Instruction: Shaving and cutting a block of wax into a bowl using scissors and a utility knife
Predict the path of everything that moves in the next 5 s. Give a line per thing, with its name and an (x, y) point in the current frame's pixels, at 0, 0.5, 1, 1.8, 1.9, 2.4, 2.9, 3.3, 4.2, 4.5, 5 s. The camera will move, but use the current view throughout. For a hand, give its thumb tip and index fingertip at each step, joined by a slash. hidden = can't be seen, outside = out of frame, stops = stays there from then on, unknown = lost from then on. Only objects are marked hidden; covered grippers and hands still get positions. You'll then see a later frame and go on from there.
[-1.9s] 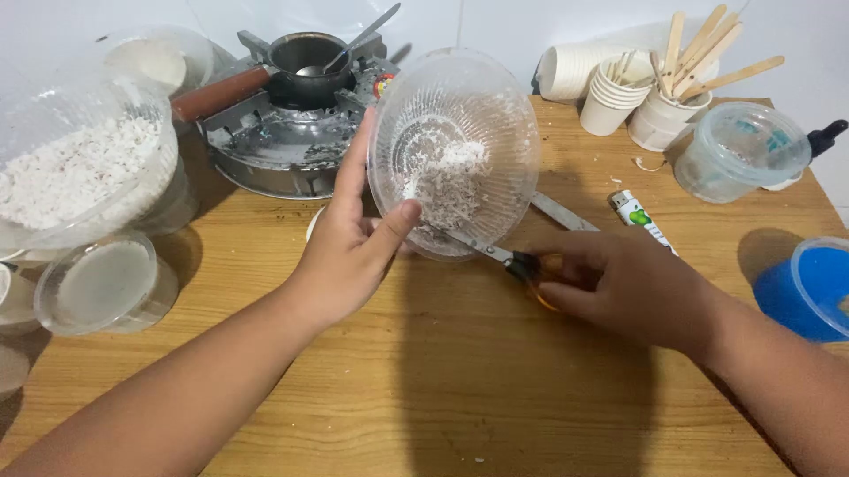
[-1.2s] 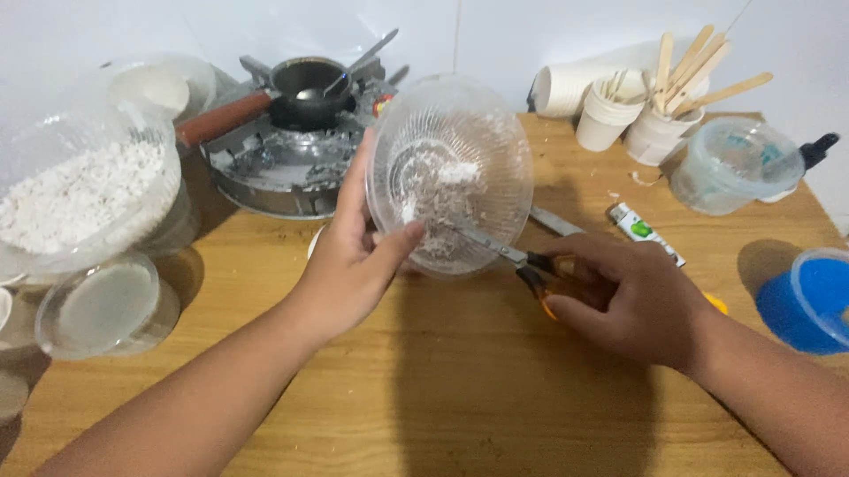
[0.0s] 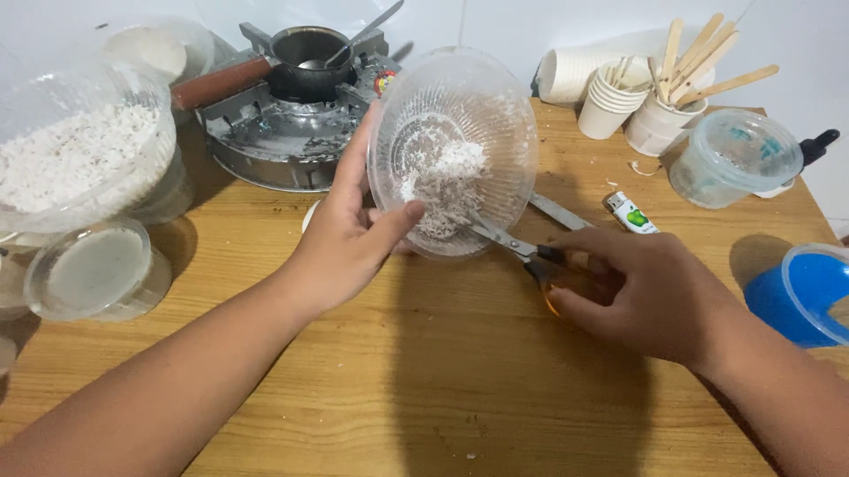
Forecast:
clear ribbed plastic bowl with wax shavings: (452, 152) (457, 152) (462, 158) (462, 154) (462, 156) (462, 155) (464, 156) (464, 155) (471, 157) (479, 158) (467, 155)
scissors with orange and black handles: (533, 254) (539, 247) (539, 252) (533, 258) (546, 248) (548, 249) (556, 249) (541, 260) (522, 260) (516, 242) (555, 241)
left hand: (418, 208)/(376, 108) (423, 208)/(380, 107) (427, 214)/(388, 112) (423, 214)/(384, 110) (424, 212)/(385, 111) (424, 215)/(383, 111) (423, 216)/(381, 115) (423, 217)/(383, 112) (424, 225)/(389, 115) (434, 229)/(397, 115) (424, 216)/(386, 113)
right hand: (559, 294)/(546, 252) (565, 277)/(543, 237) (564, 279)/(545, 251) (561, 287)/(542, 252) (571, 280)/(553, 250) (576, 288)/(559, 246) (585, 286)/(567, 252) (568, 290)/(548, 253) (550, 292)/(514, 242) (543, 270)/(528, 225) (570, 267)/(560, 255)

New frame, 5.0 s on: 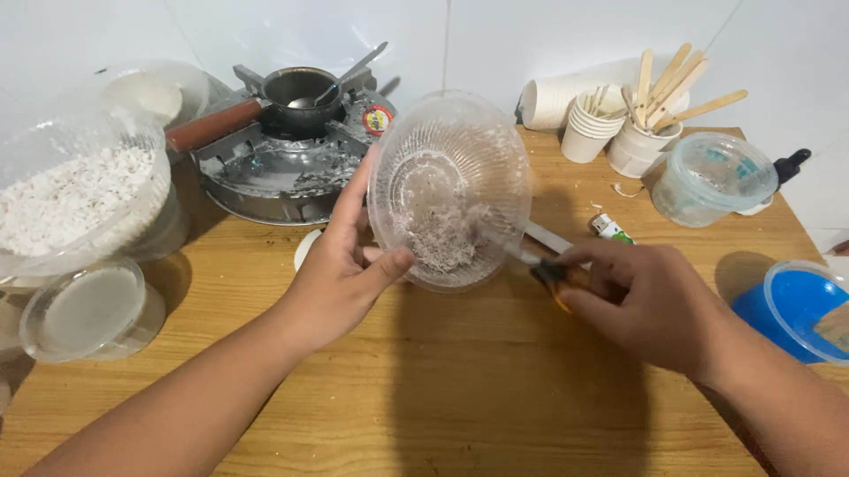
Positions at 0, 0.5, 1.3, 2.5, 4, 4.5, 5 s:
clear ribbed plastic bowl with wax shavings: (450, 189) (448, 190) (448, 190) (450, 190) (453, 196) (451, 200) (449, 210)
scissors with orange and black handles: (541, 266) (539, 268) (543, 275) (530, 294) (519, 286) (530, 282) (530, 280)
left hand: (410, 249)/(371, 151) (411, 251)/(371, 149) (409, 252)/(370, 149) (411, 256)/(369, 153) (418, 263)/(377, 157) (410, 267)/(379, 158) (411, 265)/(377, 162)
right hand: (557, 292)/(547, 280) (564, 302)/(556, 281) (573, 302)/(553, 277) (561, 322)/(533, 285) (546, 318)/(537, 282) (557, 324)/(542, 272) (563, 310)/(545, 267)

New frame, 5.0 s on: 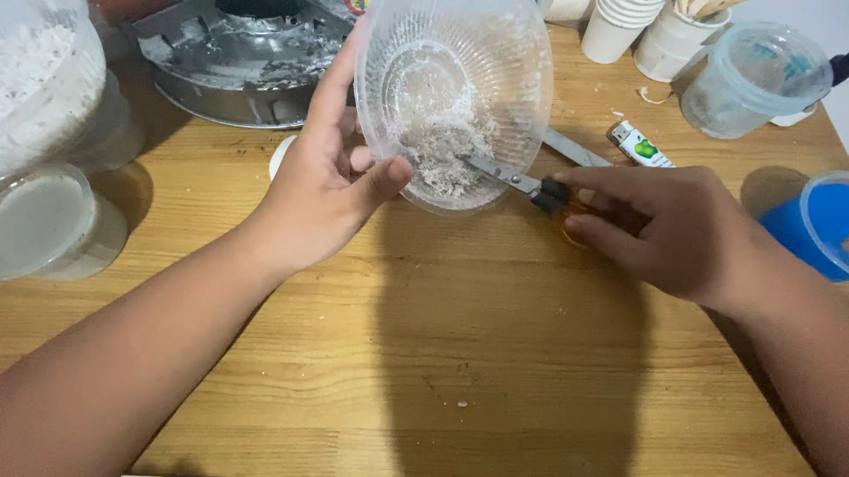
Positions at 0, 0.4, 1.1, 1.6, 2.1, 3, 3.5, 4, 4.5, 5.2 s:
scissors with orange and black handles: (541, 192) (545, 187) (548, 186) (551, 193) (549, 211) (540, 216) (539, 205) (553, 192) (560, 189) (564, 189)
left hand: (407, 160)/(362, 29) (415, 161)/(368, 27) (409, 161)/(368, 26) (412, 165)/(365, 29) (409, 164)/(357, 30) (413, 169)/(362, 30) (420, 177)/(367, 34) (412, 174)/(364, 32) stops
right hand: (576, 225)/(559, 177) (578, 219)/(556, 176) (582, 231)/(578, 176) (582, 230)/(564, 199) (583, 247)/(559, 193) (578, 249)/(553, 200) (571, 242)/(543, 181) (586, 235)/(565, 181) (601, 221)/(575, 183) (600, 230)/(581, 189)

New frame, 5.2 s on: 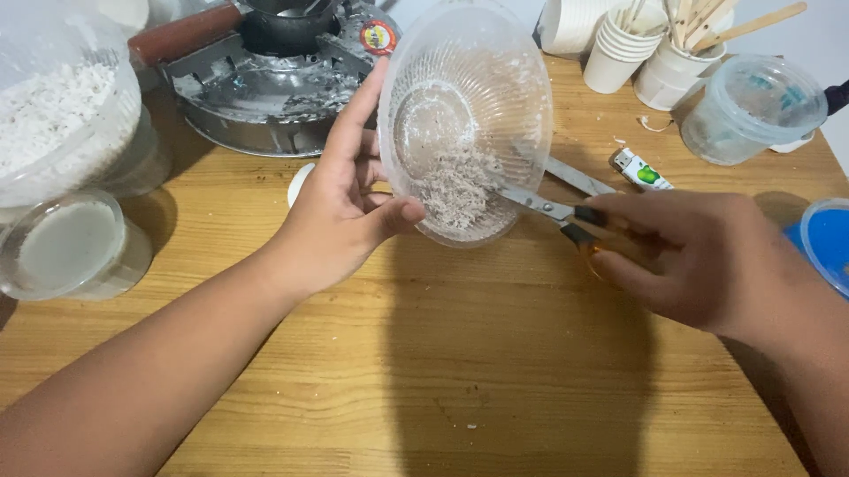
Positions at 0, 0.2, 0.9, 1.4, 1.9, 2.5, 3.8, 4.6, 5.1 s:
scissors with orange and black handles: (569, 216) (573, 214) (557, 237) (567, 233) (585, 227) (585, 234) (559, 247) (560, 240) (558, 224)
right hand: (604, 255)/(586, 216) (608, 247)/(590, 214) (594, 270)/(575, 221) (603, 266)/(581, 220) (629, 264)/(608, 216) (626, 258)/(595, 224) (600, 288)/(579, 240) (600, 279)/(577, 226) (593, 256)/(569, 208)

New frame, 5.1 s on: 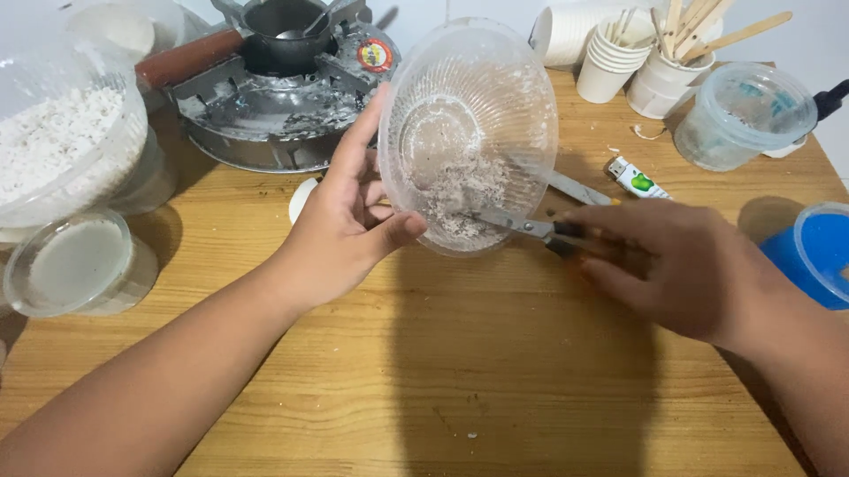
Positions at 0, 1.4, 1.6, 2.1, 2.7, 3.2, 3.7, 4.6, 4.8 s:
scissors with orange and black handles: (553, 233) (563, 214) (562, 213) (558, 234) (556, 226) (548, 230) (551, 225) (553, 218) (554, 217)
right hand: (588, 264)/(564, 218) (608, 247)/(584, 205) (600, 256)/(591, 188) (595, 266)/(565, 217) (590, 260)/(569, 216) (579, 266)/(562, 210) (585, 253)/(564, 209) (585, 256)/(576, 199) (597, 246)/(567, 206)

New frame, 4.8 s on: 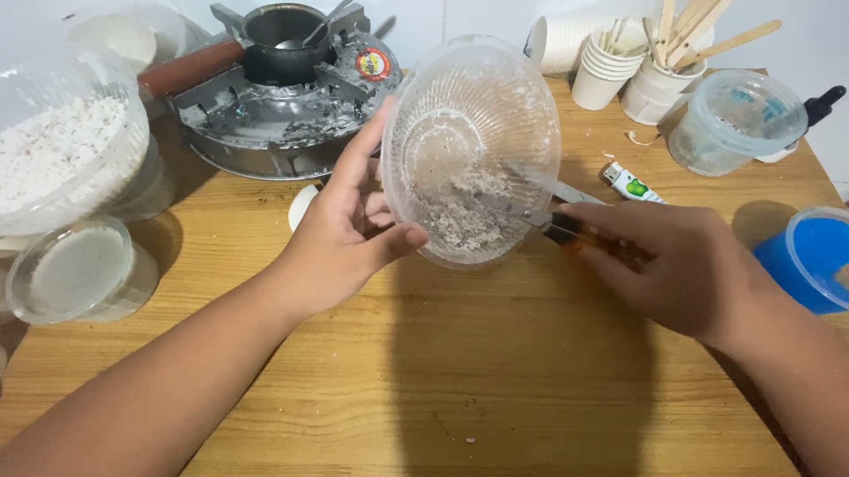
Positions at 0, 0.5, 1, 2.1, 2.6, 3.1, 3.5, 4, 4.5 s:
scissors with orange and black handles: (549, 221) (559, 211) (566, 216) (556, 235) (554, 238) (551, 247) (558, 252) (546, 258) (535, 253)
right hand: (592, 250)/(562, 211) (592, 251)/(580, 197) (606, 259)/(588, 193) (588, 258)/(565, 228) (590, 266)/(562, 224) (594, 282)/(551, 231) (602, 287)/(570, 240) (587, 283)/(542, 236) (574, 280)/(534, 234)

